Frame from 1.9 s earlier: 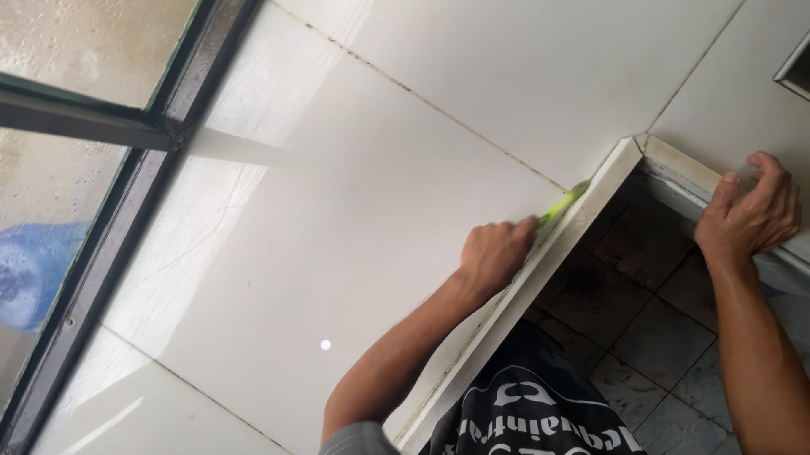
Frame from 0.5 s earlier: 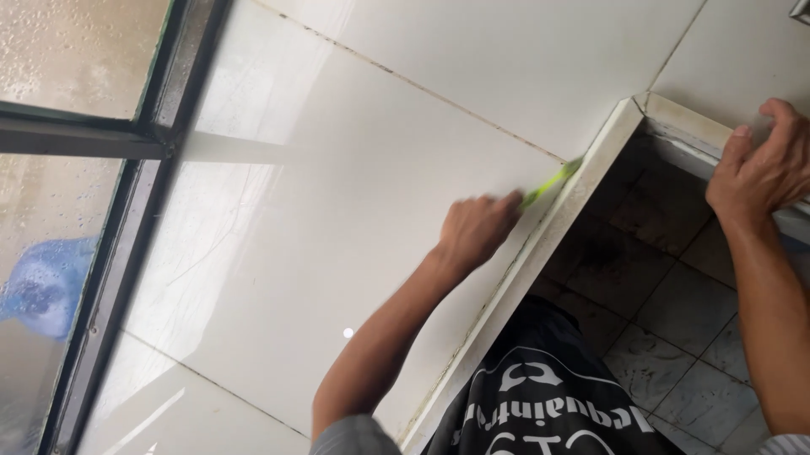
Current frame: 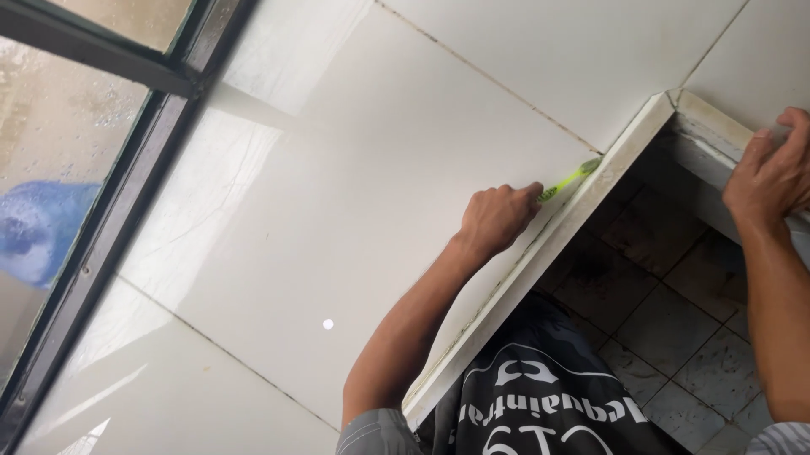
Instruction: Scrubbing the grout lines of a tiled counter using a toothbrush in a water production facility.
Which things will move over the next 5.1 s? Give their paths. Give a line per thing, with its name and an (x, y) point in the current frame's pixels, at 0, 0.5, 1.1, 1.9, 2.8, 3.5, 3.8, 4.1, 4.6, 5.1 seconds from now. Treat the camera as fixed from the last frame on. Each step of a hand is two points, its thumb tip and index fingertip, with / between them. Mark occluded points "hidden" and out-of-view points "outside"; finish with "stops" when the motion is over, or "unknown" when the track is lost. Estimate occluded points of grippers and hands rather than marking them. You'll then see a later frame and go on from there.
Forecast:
lime green toothbrush: (564, 183) (505, 270) (539, 238) (557, 197) (558, 203) (619, 104) (624, 108) (617, 95) (625, 97) (628, 119)
left hand: (532, 205)/(521, 207) (482, 292)/(475, 291) (504, 238)/(492, 239) (514, 202)/(523, 192) (532, 190)/(524, 185) (578, 113)/(564, 113) (591, 110)/(576, 110) (583, 104)/(568, 105) (595, 113)/(578, 112) (597, 122)/(581, 121)

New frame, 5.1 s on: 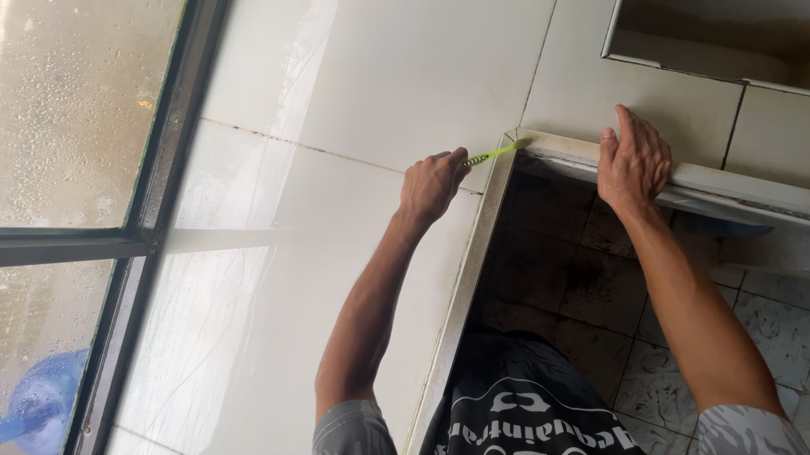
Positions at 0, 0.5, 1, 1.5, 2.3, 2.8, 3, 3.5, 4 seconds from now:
lime green toothbrush: (491, 154) (512, 153) (519, 159) (483, 159) (561, 169) (590, 178) (622, 182) (606, 188) (621, 190)
left hand: (469, 164)/(457, 167) (493, 173)/(486, 173) (501, 181)/(494, 177) (474, 185)/(468, 187) (563, 202)/(553, 210) (589, 210)/(580, 214) (611, 212)/(600, 213) (603, 219)/(591, 213) (627, 222)/(614, 217)
right hand: (609, 131)/(618, 107) (611, 131)/(619, 109) (611, 131)/(620, 108) (682, 132)/(681, 113) (792, 155)/(783, 146) (790, 156)/(772, 148) (790, 155)/(769, 147) (752, 163)/(764, 147) outside

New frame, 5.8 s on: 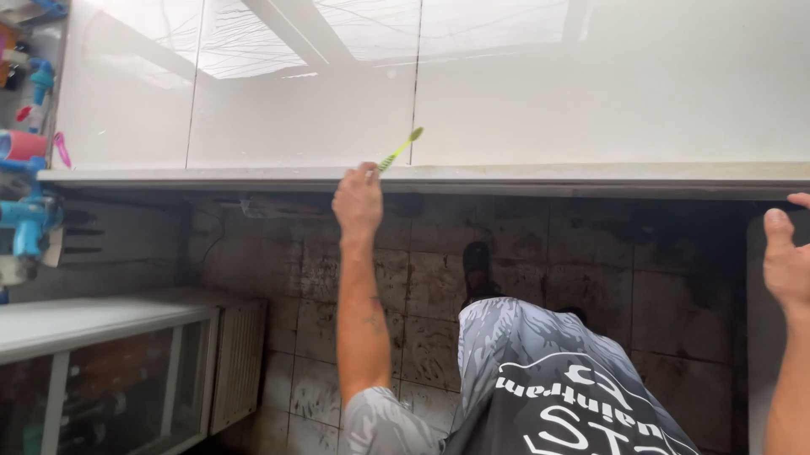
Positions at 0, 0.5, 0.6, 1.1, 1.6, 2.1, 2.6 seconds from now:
lime green toothbrush: (395, 153) (388, 141) (380, 110) (398, 131) (342, 39) (410, 3) outside
left hand: (378, 174)/(378, 170) (364, 137)/(364, 143) (359, 120)/(360, 126) (375, 123)/(377, 129) (334, 60)/(337, 66) (394, 27)/(389, 32) outside

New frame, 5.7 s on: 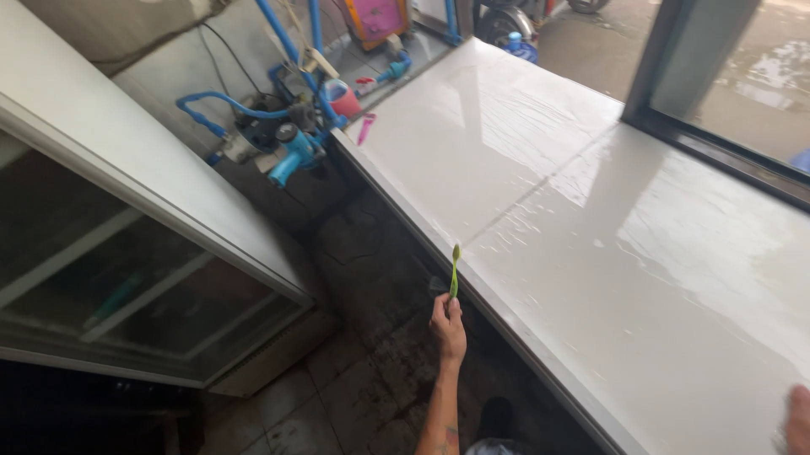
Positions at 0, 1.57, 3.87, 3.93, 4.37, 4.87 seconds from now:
lime green toothbrush: (454, 274) (395, 257) (490, 281) (498, 292) (485, 270) (460, 241)
left hand: (451, 301)/(454, 301) (393, 276)/(396, 272) (474, 261)/(470, 257) (488, 276)/(485, 270) (479, 257)/(472, 249) (452, 231)/(448, 226)

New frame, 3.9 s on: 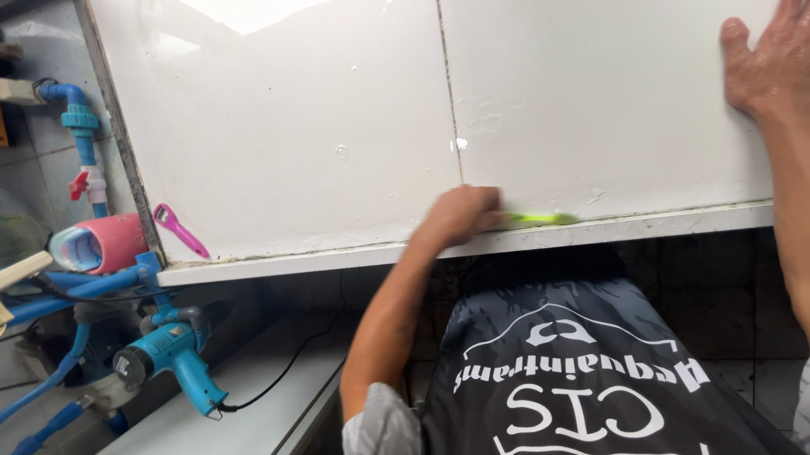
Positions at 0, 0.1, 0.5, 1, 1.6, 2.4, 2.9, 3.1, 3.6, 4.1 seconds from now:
lime green toothbrush: (532, 219) (552, 218) (512, 213) (452, 219) (585, 195) (502, 188) (422, 157) (431, 195) (414, 63) (412, 55)
left hand: (491, 219)/(479, 217) (522, 215)/(508, 212) (489, 209)/(471, 210) (434, 222)/(422, 222) (565, 193)/(545, 189) (483, 194)/(467, 190) (406, 172)/(392, 180) (407, 189)/(396, 193) (388, 80)/(374, 83) (382, 50)/(373, 56)

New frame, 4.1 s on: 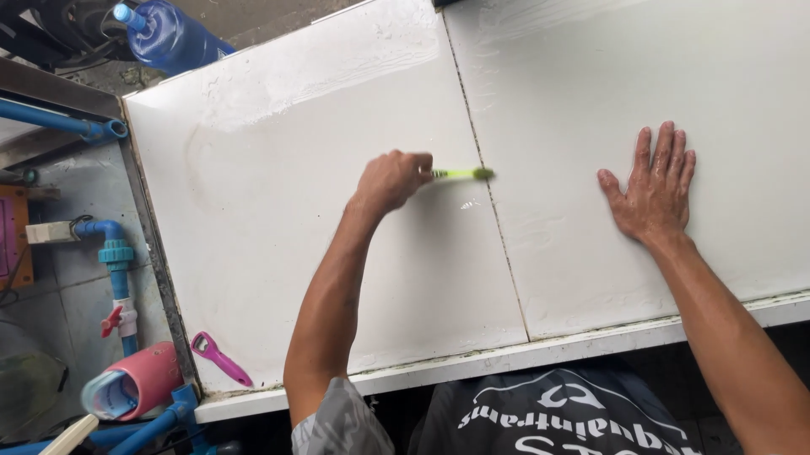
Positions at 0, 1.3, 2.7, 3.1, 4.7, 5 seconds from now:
lime green toothbrush: (454, 174) (423, 30) (337, 226) (220, 337) hidden hidden
left hand: (425, 172)/(417, 177) (405, 44)/(402, 44) (348, 256)/(334, 252) (227, 354)/(220, 361) unknown

